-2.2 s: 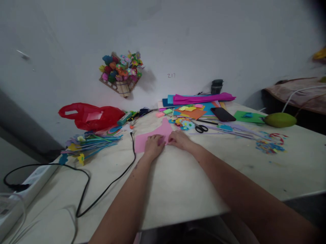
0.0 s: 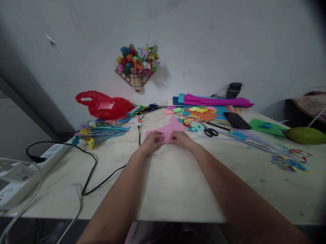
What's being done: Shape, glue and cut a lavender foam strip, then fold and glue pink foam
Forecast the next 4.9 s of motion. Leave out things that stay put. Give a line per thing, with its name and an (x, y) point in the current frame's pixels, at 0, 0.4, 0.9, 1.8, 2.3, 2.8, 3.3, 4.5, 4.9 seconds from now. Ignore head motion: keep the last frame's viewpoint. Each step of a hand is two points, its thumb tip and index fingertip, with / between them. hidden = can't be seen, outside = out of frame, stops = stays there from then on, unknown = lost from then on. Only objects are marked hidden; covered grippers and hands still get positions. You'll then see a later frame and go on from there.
left hand: (165, 142)/(162, 144) (163, 142)/(161, 144) (163, 141)/(163, 134) (166, 141)/(165, 133) (161, 145)/(160, 138) (159, 145)/(156, 144) (155, 141)/(152, 143) (152, 145)/(147, 146) (152, 145)/(147, 147)
right hand: (168, 142)/(171, 141) (167, 141)/(171, 142) (167, 142)/(172, 137) (171, 141)/(176, 136) (173, 140)/(176, 136) (161, 143)/(161, 142) (160, 142)/(162, 143) (156, 143)/(162, 143) (154, 143)/(162, 143)

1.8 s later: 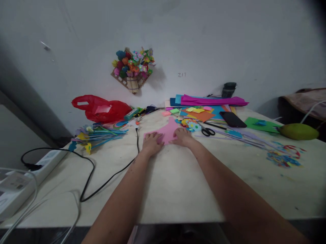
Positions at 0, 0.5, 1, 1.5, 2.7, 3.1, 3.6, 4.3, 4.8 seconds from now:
left hand: (164, 142)/(163, 134) (159, 147)/(158, 140) (157, 147)/(154, 146) (153, 143)/(150, 145) (150, 147)/(146, 149) (150, 147)/(146, 149) (149, 148)/(144, 136) (147, 146)/(143, 137) (153, 144)/(149, 135)
right hand: (170, 142)/(174, 137) (171, 141)/(174, 137) (159, 145)/(159, 144) (158, 144)/(160, 145) (155, 145)/(160, 145) (153, 145)/(160, 145) (154, 145)/(158, 138) (151, 145)/(157, 135) (153, 145)/(156, 135)

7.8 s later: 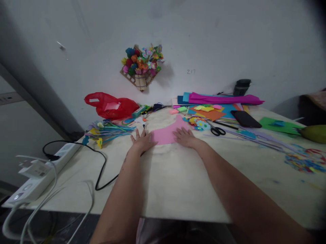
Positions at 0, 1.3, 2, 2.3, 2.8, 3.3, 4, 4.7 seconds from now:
left hand: (157, 143)/(152, 133) (170, 142)/(170, 143) (169, 142)/(170, 142) (170, 142)/(169, 142) (169, 141)/(168, 142) stops
right hand: (174, 138)/(173, 132) (176, 136)/(174, 133) (175, 140)/(174, 141) (175, 140)/(174, 140) (175, 140)/(173, 140) (174, 139)/(173, 139) (174, 137)/(174, 138) (174, 137)/(175, 135)

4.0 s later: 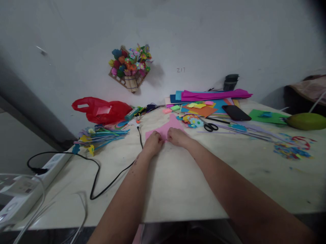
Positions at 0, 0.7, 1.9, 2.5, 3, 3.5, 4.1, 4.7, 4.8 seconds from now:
left hand: (162, 141)/(162, 141) (161, 141)/(162, 141) (161, 141)/(157, 143) (159, 140)/(156, 141) (160, 142)/(165, 138) (162, 146)/(167, 144) (158, 149)/(162, 144) (151, 145)/(150, 144) (152, 147)/(150, 144)
right hand: (168, 137)/(169, 138) (168, 137)/(169, 135) (166, 140)/(170, 137) (166, 140)/(169, 137) (167, 139)/(170, 137) (166, 140)/(170, 137) (165, 136)/(162, 136) (159, 144)/(157, 144) (158, 145)/(157, 144)

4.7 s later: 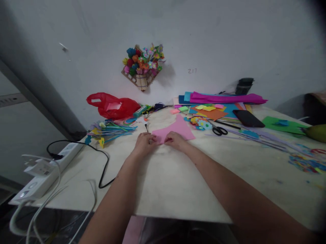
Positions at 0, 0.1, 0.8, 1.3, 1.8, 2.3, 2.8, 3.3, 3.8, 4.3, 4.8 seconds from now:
left hand: (158, 143)/(157, 142) (159, 145)/(157, 142) (158, 144)/(156, 143) (157, 143)/(155, 144) (157, 143)/(153, 145) (156, 143)/(152, 142) (156, 143)/(149, 135) (159, 139)/(151, 132) (159, 140)/(154, 133) (154, 139)/(151, 133) (160, 140)/(158, 134)

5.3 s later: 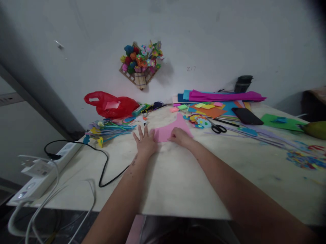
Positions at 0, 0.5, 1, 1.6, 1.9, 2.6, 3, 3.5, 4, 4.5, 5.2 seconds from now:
pink foam sheet: (167, 131) (168, 130) (170, 131) (170, 131) (170, 131) (170, 131) (170, 131) (172, 128) (172, 129) (173, 130) (175, 129)
left hand: (156, 138)/(154, 130) (163, 138)/(161, 130) unknown

